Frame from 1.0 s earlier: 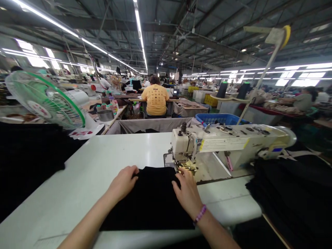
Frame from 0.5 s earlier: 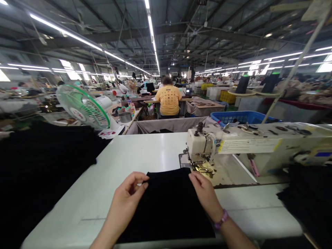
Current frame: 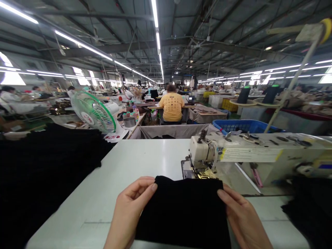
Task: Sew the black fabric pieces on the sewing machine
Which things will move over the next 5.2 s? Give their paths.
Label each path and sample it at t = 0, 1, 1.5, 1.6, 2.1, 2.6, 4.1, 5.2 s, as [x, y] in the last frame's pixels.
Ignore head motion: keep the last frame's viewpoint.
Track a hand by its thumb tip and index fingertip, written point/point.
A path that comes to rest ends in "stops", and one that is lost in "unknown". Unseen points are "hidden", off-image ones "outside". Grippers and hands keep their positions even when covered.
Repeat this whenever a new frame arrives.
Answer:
black fabric piece: [183, 211] [192, 197] [194, 194] [194, 194] [175, 210] [184, 212] [178, 170] [168, 196]
left hand: [156, 184]/[154, 184] [159, 176]/[154, 182] unknown
right hand: [219, 190]/[214, 184] [229, 181]/[225, 176] [224, 176]/[226, 176] [222, 177]/[225, 174] [210, 241]/[210, 240] [226, 245]/[216, 243] [205, 191]/[201, 190] [197, 202]/[189, 198]

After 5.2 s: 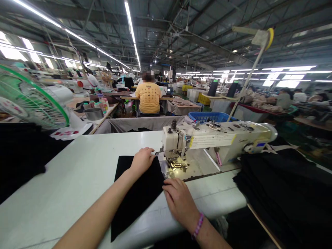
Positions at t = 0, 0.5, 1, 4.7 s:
left hand: [154, 156]/[154, 155] [150, 150]/[148, 152] [139, 150]/[137, 152] unknown
right hand: [167, 192]/[159, 190] [164, 182]/[165, 174] [171, 180]/[171, 185] unknown

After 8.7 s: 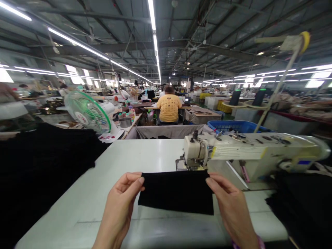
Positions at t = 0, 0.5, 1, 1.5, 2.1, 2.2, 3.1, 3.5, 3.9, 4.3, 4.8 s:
black fabric piece: [175, 192] [171, 194] [158, 205] [173, 212] [176, 209] [175, 210] [176, 204] [177, 204] [175, 193] [171, 175] [168, 158]
right hand: [205, 179]/[205, 177] [201, 174]/[203, 176] [196, 224]/[200, 225] [212, 240]/[204, 235] [209, 236]/[203, 237] [209, 237]/[203, 238] [212, 230]/[204, 229] [212, 230]/[204, 227] [211, 229]/[203, 225] [200, 204]/[194, 197] [192, 185]/[190, 180]

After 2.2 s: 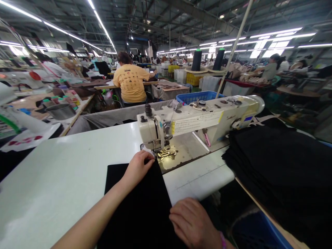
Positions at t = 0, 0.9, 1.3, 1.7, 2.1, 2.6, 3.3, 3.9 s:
black fabric piece: [137, 207] [139, 200] [140, 200] [136, 189] [130, 170] [126, 150] [122, 205] [115, 210]
left hand: [153, 160]/[153, 162] [152, 155]/[150, 155] [151, 153]/[149, 154] [165, 212]/[173, 205] [157, 192]/[163, 182] [151, 162]/[156, 159] [136, 163]/[138, 161] [116, 159]/[117, 162]
right hand: [175, 219]/[170, 222] [178, 211]/[170, 213] [178, 211]/[170, 212] [177, 210]/[169, 211] [166, 188]/[159, 184] [159, 170]/[156, 165] [166, 185]/[159, 180] [153, 185]/[151, 184]

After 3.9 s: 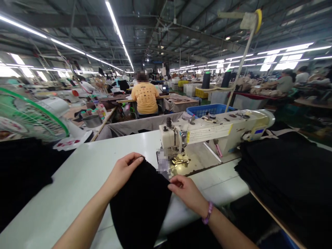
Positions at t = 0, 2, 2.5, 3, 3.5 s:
black fabric piece: hidden hidden hidden [201, 193] [166, 207]

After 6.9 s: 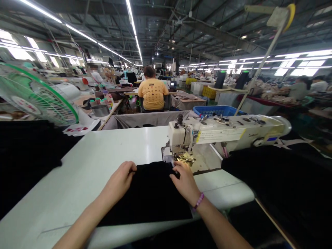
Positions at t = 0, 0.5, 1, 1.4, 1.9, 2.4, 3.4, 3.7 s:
black fabric piece: [149, 194] [151, 199] [160, 195] [158, 196] [160, 186] [145, 187] [161, 190] [159, 183]
left hand: [130, 174]/[134, 174] [126, 177]/[124, 177] [126, 175]/[124, 173] [124, 173]/[123, 175] [125, 174]/[116, 174] [149, 149]/[145, 148] [173, 155]/[171, 152] [182, 209]/[189, 210]
right hand: [172, 174]/[171, 172] [176, 169]/[175, 171] [191, 167]/[189, 163] [191, 166]/[188, 161] [189, 162]/[189, 162] [181, 210]/[182, 204] [196, 212]/[188, 212] [195, 211]/[188, 212]

